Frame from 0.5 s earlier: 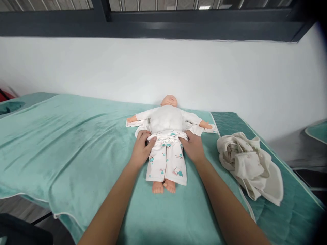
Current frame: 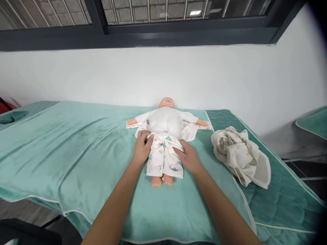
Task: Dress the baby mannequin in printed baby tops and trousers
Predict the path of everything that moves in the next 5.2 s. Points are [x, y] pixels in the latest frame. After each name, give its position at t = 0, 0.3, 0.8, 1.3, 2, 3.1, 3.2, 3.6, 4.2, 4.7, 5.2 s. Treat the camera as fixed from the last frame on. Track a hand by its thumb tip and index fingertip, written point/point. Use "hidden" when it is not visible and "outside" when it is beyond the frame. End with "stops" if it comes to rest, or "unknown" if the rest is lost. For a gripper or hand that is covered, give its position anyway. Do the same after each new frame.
baby mannequin: [166, 122] [166, 122] [166, 122] [166, 122] [166, 122] [166, 122] [166, 122] [166, 122] [163, 120] [121, 114] hidden
white baby trousers with teal print: [165, 154] [166, 157] [165, 157] [165, 160] [166, 163] [130, 141] [135, 140] [138, 176] [137, 152] stops
left hand: [152, 135]/[153, 137] [152, 151]/[152, 153] [155, 155]/[152, 147] [156, 178]/[152, 168] [157, 179]/[154, 158] unknown
right hand: [174, 147]/[181, 151] [175, 145]/[178, 149] [172, 166]/[176, 162] [170, 170]/[176, 161] [171, 180]/[176, 169] unknown

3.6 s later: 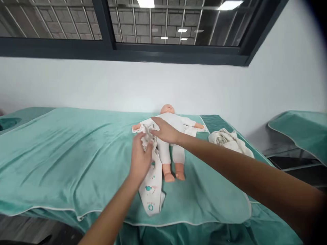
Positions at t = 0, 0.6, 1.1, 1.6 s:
baby mannequin: [173, 124] [168, 124] [129, 118] hidden
white baby trousers with teal print: [152, 174] [147, 153] stops
left hand: [151, 140]/[147, 132] [164, 129]/[166, 129] [120, 121]/[126, 127] unknown
right hand: [151, 129]/[151, 118] [165, 111]/[169, 114] [134, 108]/[136, 110] [144, 112]/[148, 117]

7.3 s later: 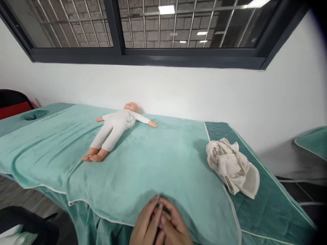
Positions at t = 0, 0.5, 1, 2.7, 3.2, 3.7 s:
cream printed baby top: [237, 171] [237, 171] [228, 170] [196, 163] [199, 175] [198, 182]
right hand: [163, 218]/[160, 202] [217, 193]/[210, 185] [228, 164]/[223, 160] [241, 191]/[241, 179] unknown

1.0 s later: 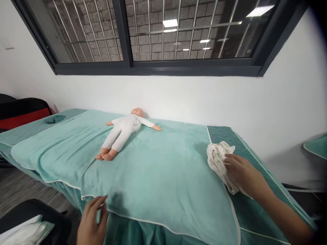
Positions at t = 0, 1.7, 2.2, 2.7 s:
cream printed baby top: [227, 170] [195, 160] [198, 172] [196, 176]
left hand: [108, 205]/[109, 197] [194, 134]/[199, 128] [195, 160]/[200, 156] [188, 172]/[187, 175]
right hand: [227, 164]/[223, 162] [239, 190]/[240, 179] unknown

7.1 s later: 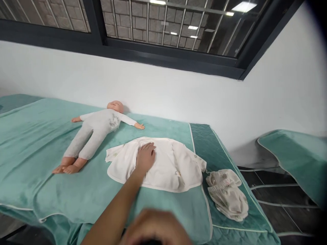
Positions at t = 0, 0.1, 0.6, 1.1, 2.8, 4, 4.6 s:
baby mannequin: [101, 122] [101, 122] [101, 122] [101, 122] [105, 119] [160, 143] [162, 138]
cream printed baby top: [158, 164] [158, 161] [155, 164] [156, 154] [140, 149] stops
left hand: [153, 151]/[157, 148] [153, 151]/[157, 148] [136, 142]/[136, 138] [136, 130]/[133, 132] [87, 121]/[97, 125] [142, 138]/[144, 139] [135, 133]/[131, 131]

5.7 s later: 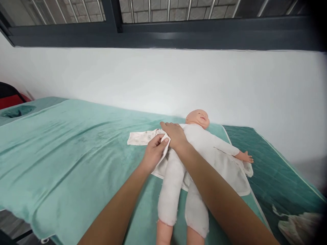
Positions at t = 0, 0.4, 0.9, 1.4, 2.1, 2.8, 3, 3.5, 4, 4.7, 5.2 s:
baby mannequin: [193, 144] [192, 150] [191, 146] [189, 145] [183, 151] [182, 149] [182, 149] [182, 149] [178, 140] [175, 139] [173, 139]
cream printed baby top: [161, 160] [161, 161] [165, 158] [163, 151] [191, 170] [178, 153] [181, 157] [180, 160] [232, 181] [219, 174] [223, 161]
left hand: [168, 139]/[169, 140] [164, 140]/[167, 139] [166, 137]/[166, 137] [176, 121]/[172, 124] [204, 136]/[202, 136] [160, 173]/[161, 168] [163, 179]/[163, 180] [197, 125]/[195, 130] [223, 149]/[220, 144] [212, 141]/[216, 136] [210, 142]/[212, 139]
right hand: [164, 134]/[162, 128] [178, 132]/[176, 125] [215, 138]/[217, 138] [213, 136]/[211, 133] [201, 141]/[201, 134] [203, 143]/[201, 135] [203, 143]/[202, 135] [202, 142]/[199, 135] [224, 159]/[223, 162] [223, 153]/[229, 154] [253, 141]/[255, 144]

